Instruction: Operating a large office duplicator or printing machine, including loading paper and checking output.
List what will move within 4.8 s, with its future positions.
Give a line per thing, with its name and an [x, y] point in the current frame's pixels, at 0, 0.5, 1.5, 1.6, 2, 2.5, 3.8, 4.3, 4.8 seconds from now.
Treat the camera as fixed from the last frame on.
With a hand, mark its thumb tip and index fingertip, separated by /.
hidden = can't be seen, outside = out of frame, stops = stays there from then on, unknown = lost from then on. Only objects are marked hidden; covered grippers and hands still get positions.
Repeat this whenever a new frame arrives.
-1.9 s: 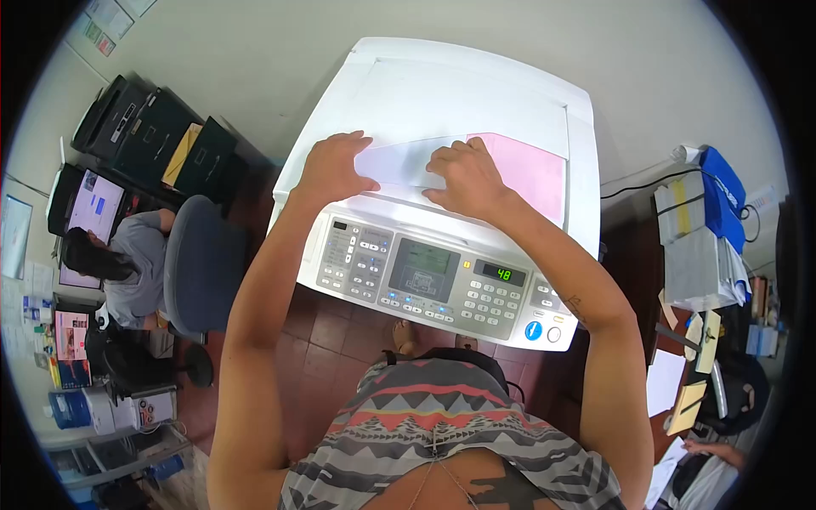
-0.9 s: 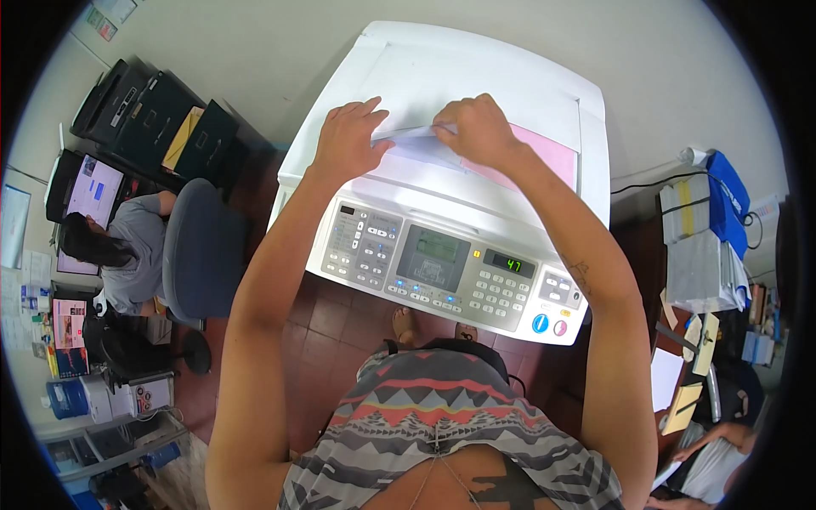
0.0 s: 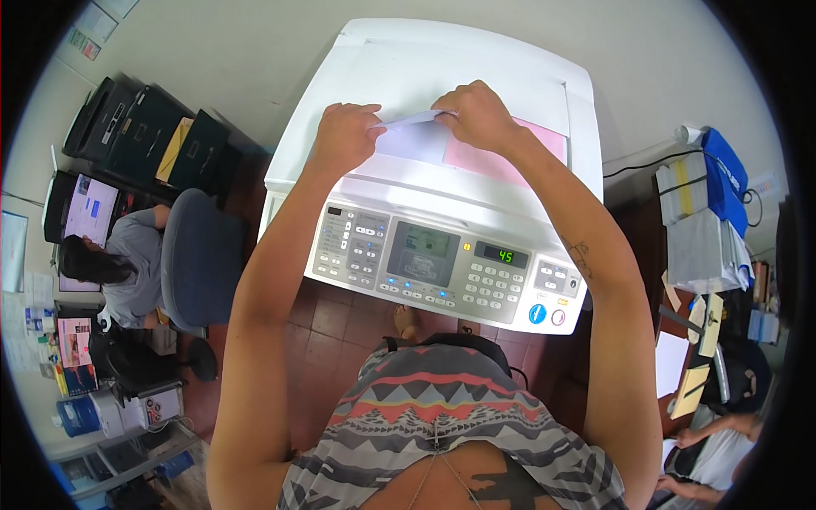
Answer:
stack of blank white paper: [405, 124] [412, 141] [420, 246] [427, 249] [442, 256] [468, 83] [444, 204] [398, 186] [379, 167]
left hand: [380, 130]/[379, 129] [376, 164]/[384, 160] [382, 310]/[369, 280] [317, 333]/[284, 255] [359, 264]/[381, 255] [406, 119]/[386, 85] [379, 201]/[395, 204] [336, 173]/[352, 172] [327, 168]/[331, 158]
right hand: [441, 118]/[440, 117] [464, 171]/[445, 151] [479, 238]/[466, 223] [496, 242]/[479, 219] [505, 248]/[488, 220] [530, 104]/[549, 79] [508, 200]/[492, 182] [451, 184]/[443, 172] [423, 150]/[423, 147]

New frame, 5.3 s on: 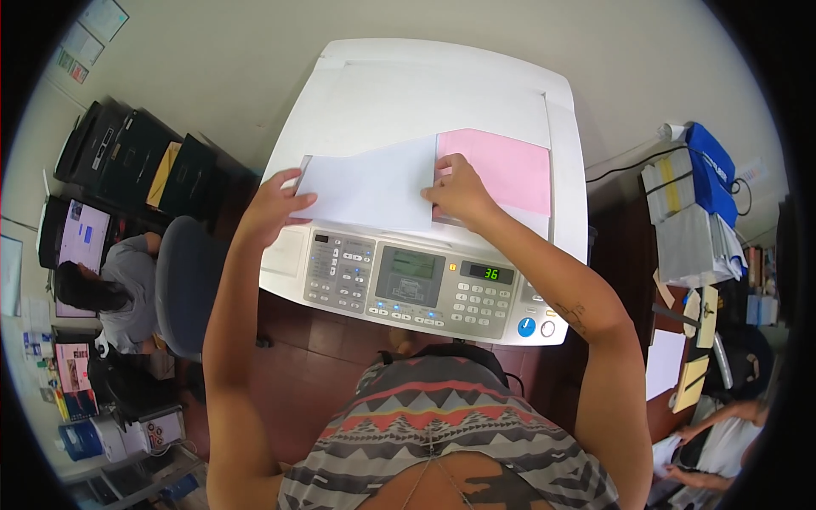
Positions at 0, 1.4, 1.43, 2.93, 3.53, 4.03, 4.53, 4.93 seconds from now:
stack of blank white paper: [370, 186] [371, 169] stops
left hand: [314, 196]/[302, 175] [300, 215]/[295, 199] [302, 220]/[297, 204] [485, 366]/[483, 335] [481, 367]/[461, 347] [473, 370]/[454, 350] [476, 368]/[450, 351] [486, 361]/[462, 345]
right hand: [421, 192]/[437, 171] [511, 204]/[505, 180] [510, 204]/[505, 181] [572, 244]/[571, 217] [557, 262]/[560, 224] [556, 269]/[563, 223] [547, 256]/[559, 224] [558, 258]/[563, 221]

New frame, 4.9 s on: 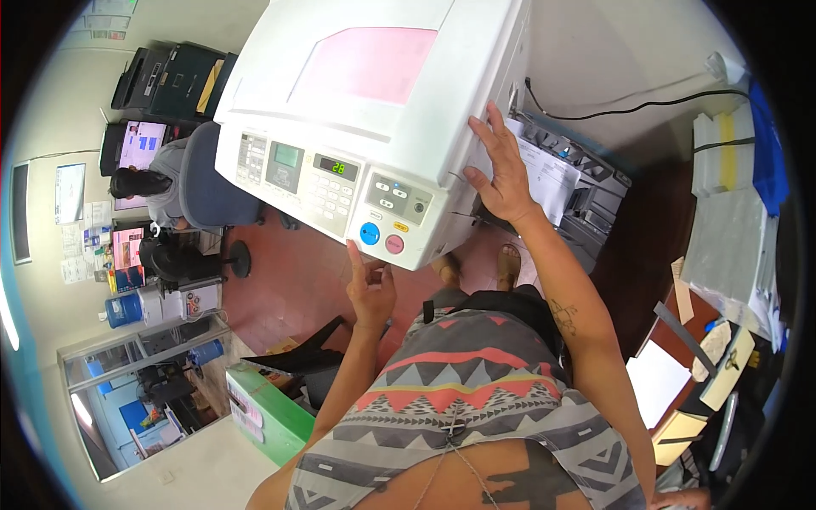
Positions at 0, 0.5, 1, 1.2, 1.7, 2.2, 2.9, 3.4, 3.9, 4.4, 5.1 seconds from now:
right hand: [463, 168]/[472, 121] [457, 185]/[475, 123] [459, 250]/[431, 233] [458, 250]/[432, 234] [458, 248]/[431, 233] [456, 249]/[430, 233] stops

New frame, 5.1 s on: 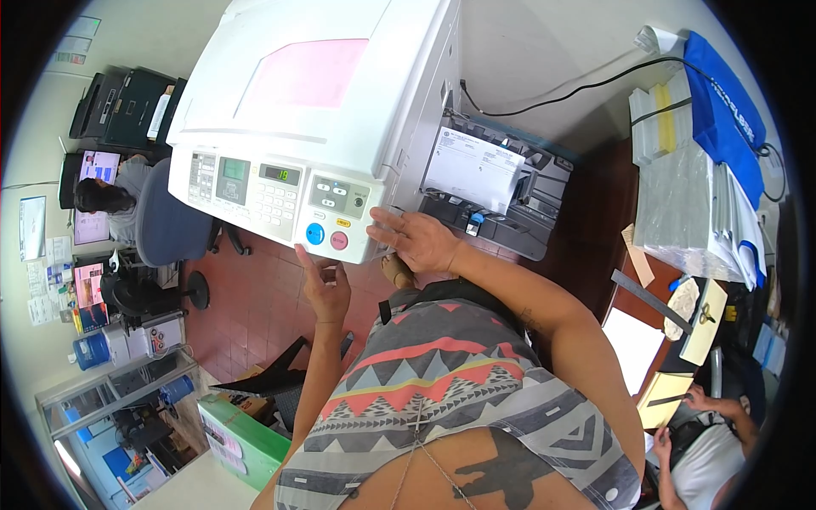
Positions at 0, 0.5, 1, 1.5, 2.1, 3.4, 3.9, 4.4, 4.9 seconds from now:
right hand: [401, 247]/[368, 230] [401, 245]/[373, 230] [404, 241]/[374, 229] [401, 245]/[371, 230] [400, 246]/[368, 231] [400, 245]/[368, 231] [401, 245]/[369, 231] [403, 241]/[377, 227] [413, 239]/[394, 220]

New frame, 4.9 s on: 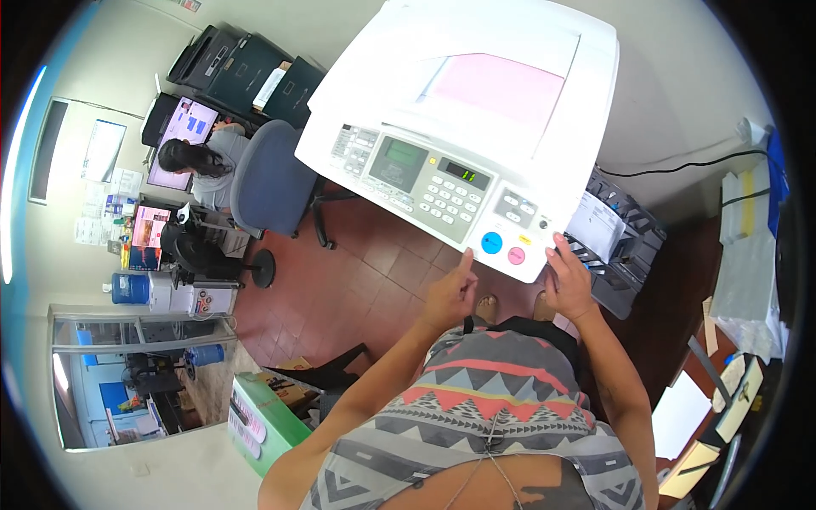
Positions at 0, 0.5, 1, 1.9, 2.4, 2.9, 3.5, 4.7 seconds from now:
left hand: [471, 286]/[462, 247] [475, 285]/[478, 247] [476, 285]/[478, 247] [332, 197]/[314, 179] [333, 166]/[319, 149] stops
right hand: [552, 272]/[548, 251] [555, 268]/[561, 245] [554, 270]/[559, 247] [586, 285]/[584, 264] [631, 290]/[638, 290] [642, 287]/[647, 294] [627, 298]/[632, 294] [615, 292]/[634, 283]

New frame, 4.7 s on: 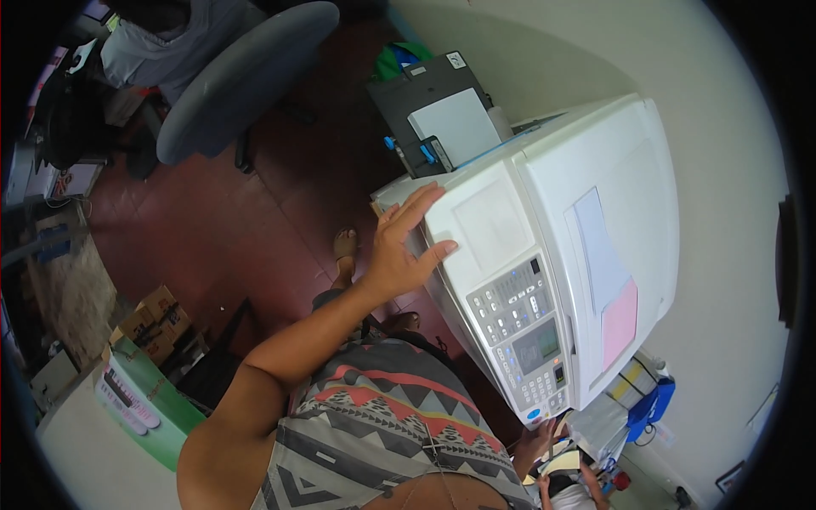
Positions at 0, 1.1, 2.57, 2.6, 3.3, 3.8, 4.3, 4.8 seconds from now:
stack of printed forms: [557, 373] [557, 373] [518, 314] [516, 313] [512, 311] [512, 310] [579, 385] [641, 421]
left hand: [449, 245]/[436, 189] [483, 395]/[467, 349] [472, 414]/[456, 388] [472, 417]/[456, 391] [452, 434]/[439, 407] [473, 423]/[450, 397] [503, 444]/[491, 422] [619, 403]/[626, 387]
right hand: [547, 421]/[555, 414] [534, 402]/[551, 368] [516, 317]/[520, 323] [516, 315]/[520, 320] [517, 325]/[516, 324] [515, 324]/[517, 320] [594, 397]/[598, 390] [648, 423]/[654, 415]

